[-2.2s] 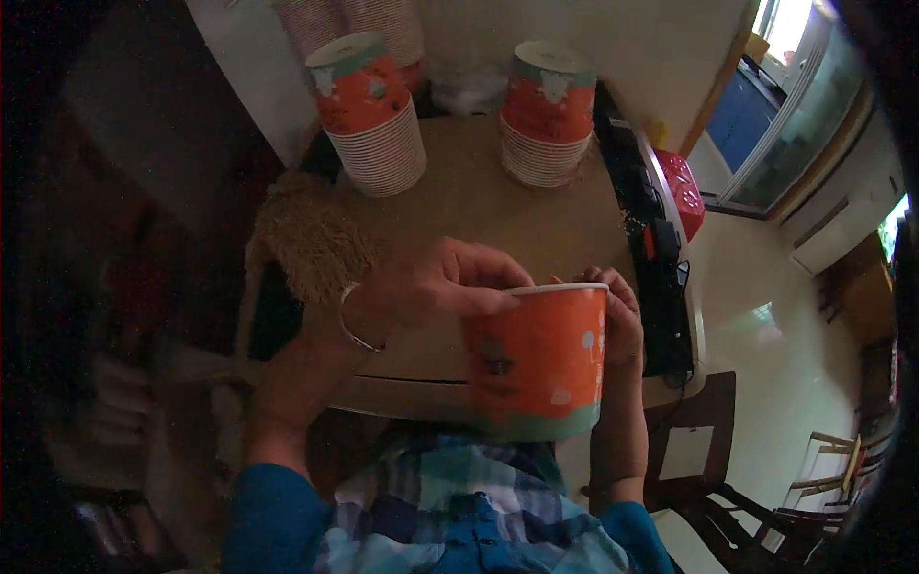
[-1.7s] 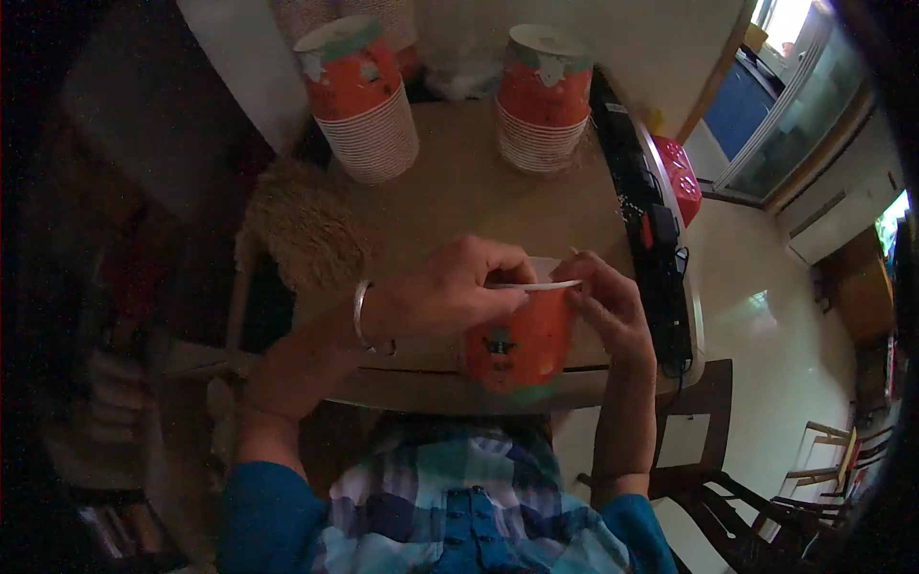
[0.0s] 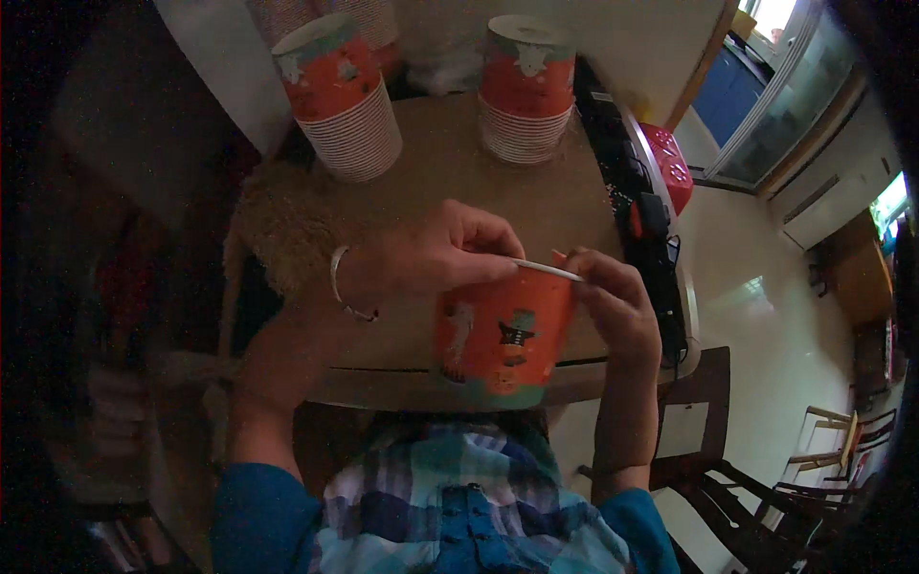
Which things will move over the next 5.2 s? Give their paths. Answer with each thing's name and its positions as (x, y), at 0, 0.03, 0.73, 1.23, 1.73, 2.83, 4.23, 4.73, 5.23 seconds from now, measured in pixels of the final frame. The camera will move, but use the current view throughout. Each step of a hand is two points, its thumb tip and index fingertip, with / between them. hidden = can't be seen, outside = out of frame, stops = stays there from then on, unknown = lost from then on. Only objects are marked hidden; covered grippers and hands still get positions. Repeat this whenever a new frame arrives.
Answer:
orange paper bucket with Halloween print: (503, 330) (503, 330) (506, 323) (506, 325) (509, 327) (521, 355) (515, 344) (517, 349) (522, 348)
left hand: (512, 274)/(516, 271) (512, 274)/(515, 271) (535, 275)/(533, 271) (522, 268)/(521, 268) (520, 270)/(522, 270) (515, 322)/(545, 313) (535, 296)/(539, 294) (539, 300)/(548, 299) (534, 299)/(552, 292)
right hand: (581, 292)/(570, 280) (582, 292)/(572, 284) (572, 289)/(571, 282) (580, 286)/(575, 282) (575, 290)/(575, 283) (581, 314)/(584, 310) (586, 294)/(579, 290) (592, 300)/(590, 296) (606, 296)/(598, 294)

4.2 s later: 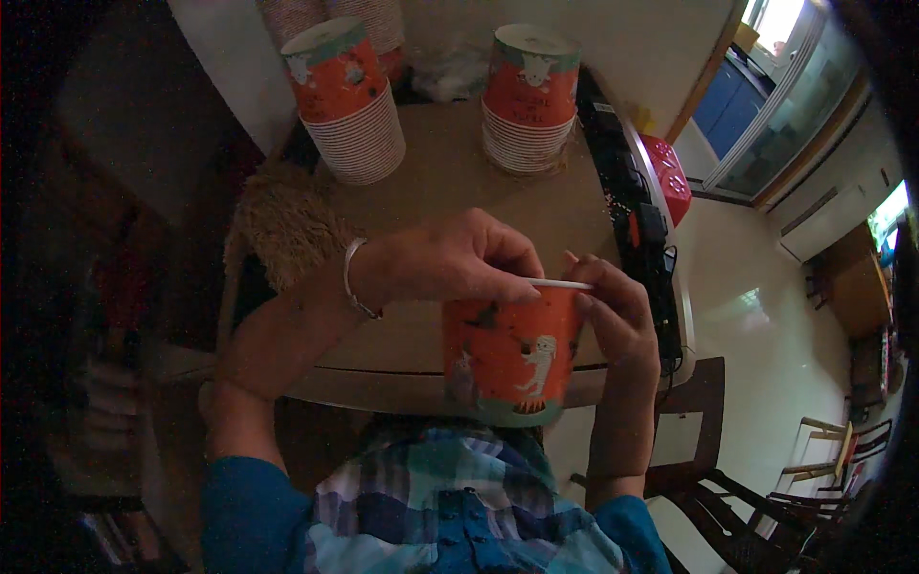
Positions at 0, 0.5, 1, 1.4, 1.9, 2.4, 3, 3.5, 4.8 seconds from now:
orange paper bucket with Halloween print: (511, 349) (514, 354) (519, 353) (519, 353) (502, 325) (514, 273) (501, 261) (502, 260) (490, 248)
left hand: (532, 301)/(536, 299) (536, 306)/(545, 304) (532, 304)/(549, 298) (532, 309)/(545, 305) (515, 289)/(528, 284) (507, 272)/(520, 260) (501, 267)/(512, 259) (497, 267)/(508, 259) (502, 280)/(511, 264)
right hand: (582, 300)/(574, 297) (588, 306)/(585, 303) (601, 303)/(594, 301) (600, 305)/(594, 302) (579, 273)/(593, 252) (539, 289)/(543, 269) (525, 295)/(531, 288) (526, 291)/(529, 273) (526, 287)/(533, 280)

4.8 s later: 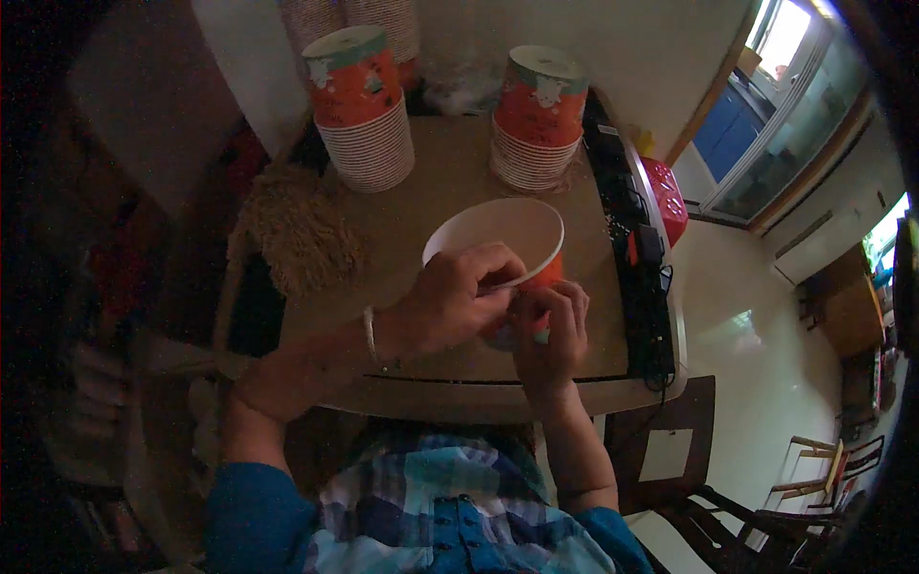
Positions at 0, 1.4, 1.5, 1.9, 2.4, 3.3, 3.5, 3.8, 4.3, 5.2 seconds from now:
orange paper bucket with Halloween print: (498, 263) (522, 267) (522, 267) (522, 267) (521, 267) (521, 265) (520, 266) (502, 253) (478, 253) (479, 257)
thin threading needle: hidden hidden hidden hidden hidden hidden (506, 292) (497, 299) (468, 311) hidden
left hand: (509, 293)/(518, 279) (492, 301)/(501, 285) (491, 300)/(501, 283) (488, 304)/(499, 285) (493, 301)/(502, 290) (528, 306)/(538, 295) (511, 302)/(524, 285) (485, 310)/(496, 295) (448, 314)/(458, 299) (299, 280)/(300, 264)
right hand: (530, 301)/(537, 294) (507, 319)/(513, 304) (502, 323)/(511, 307) (504, 321)/(516, 297) (501, 330)/(507, 313) (544, 317)/(550, 307) (546, 320)/(551, 308) (534, 302)/(530, 283) (496, 316)/(489, 304) (486, 323)/(482, 309)

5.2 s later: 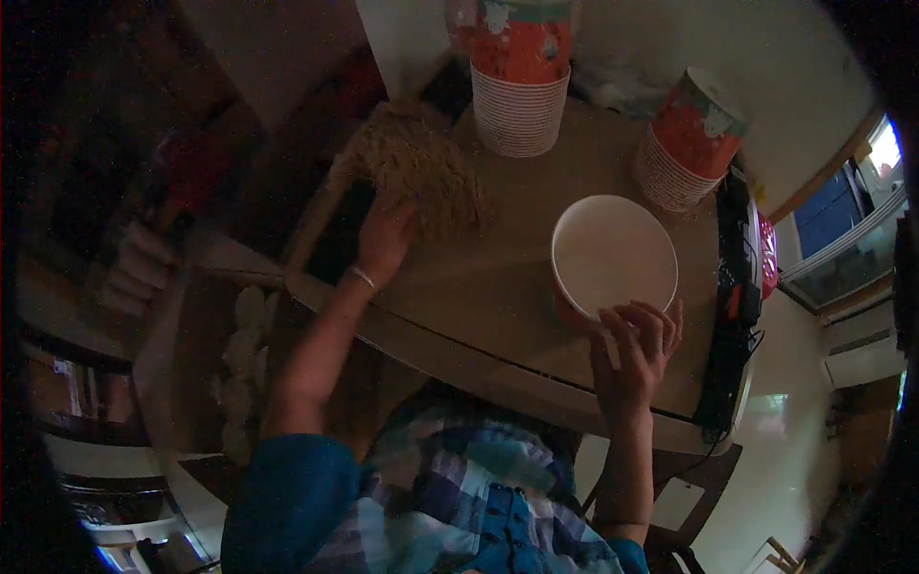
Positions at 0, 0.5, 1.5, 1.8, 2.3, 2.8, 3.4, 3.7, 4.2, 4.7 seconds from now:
orange paper bucket with Halloween print: (613, 261) (612, 263) (612, 263) (612, 263) (612, 263) (612, 263) (612, 263) (612, 263) (623, 271) (632, 298)
thin threading needle: hidden hidden (570, 341) (561, 334) (559, 336) (569, 335) (582, 322) (589, 315) (601, 303) hidden
left hand: (407, 220)/(413, 205) (410, 215)/(418, 203) (546, 341)/(546, 334) (557, 358)/(553, 351) (559, 363)/(559, 350) (564, 364)/(561, 353) (545, 341)/(548, 332) (537, 305)/(548, 282) (547, 287)/(568, 273) (559, 288)/(585, 273)
right hand: (602, 330)/(607, 316) (608, 340)/(610, 332) (559, 354)/(567, 339) (560, 358)/(571, 344) (565, 356)/(572, 353) (566, 356)/(574, 351) (736, 359)/(732, 359) (742, 314)/(741, 306) (620, 308)/(620, 306) (619, 306)/(617, 306)

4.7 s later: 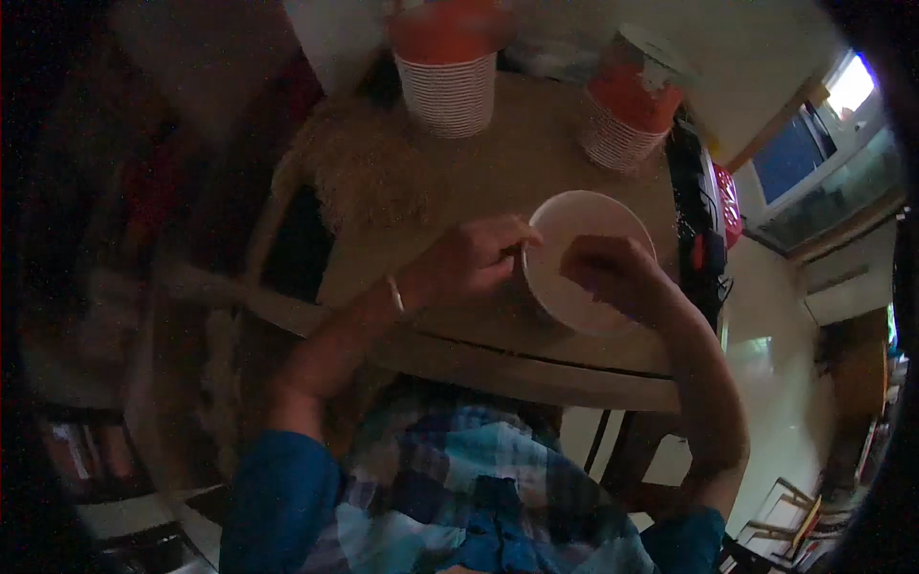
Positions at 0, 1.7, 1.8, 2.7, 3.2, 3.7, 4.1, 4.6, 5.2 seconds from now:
orange paper bucket with Halloween print: (589, 263) (590, 278) (590, 278) (594, 284) (596, 284) (596, 287) (601, 284) (613, 279) (635, 264)
left hand: (510, 263)/(534, 244) (558, 225)/(555, 224) (559, 226)/(555, 225) (566, 228)/(563, 226) (567, 228)/(566, 224) (568, 232)/(561, 230) (562, 235)/(553, 237) (566, 233)/(564, 234) (585, 279)/(587, 257)
right hand: (574, 273)/(573, 273) (564, 281)/(562, 276) (562, 280)/(561, 276) (554, 283)/(553, 278) (553, 283)/(551, 277) (550, 282)/(548, 277) (549, 283)/(547, 277) (556, 294)/(561, 283) (602, 274)/(606, 272)

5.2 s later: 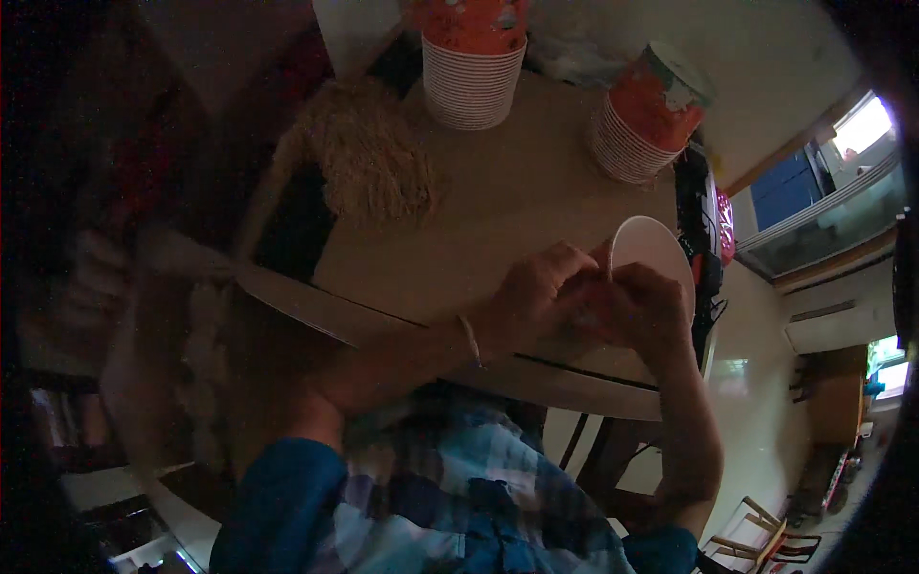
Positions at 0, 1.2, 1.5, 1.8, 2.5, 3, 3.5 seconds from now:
left hand: (586, 291)/(590, 270) (581, 294)/(576, 282) (578, 292)/(573, 270) (579, 295)/(576, 285) (571, 295)/(564, 288) (554, 286)/(550, 284) (557, 272)/(558, 268)
right hand: (604, 288)/(607, 285) (601, 292)/(606, 292) (598, 294)/(603, 290) (593, 296)/(596, 290) (582, 297)/(587, 292) stops

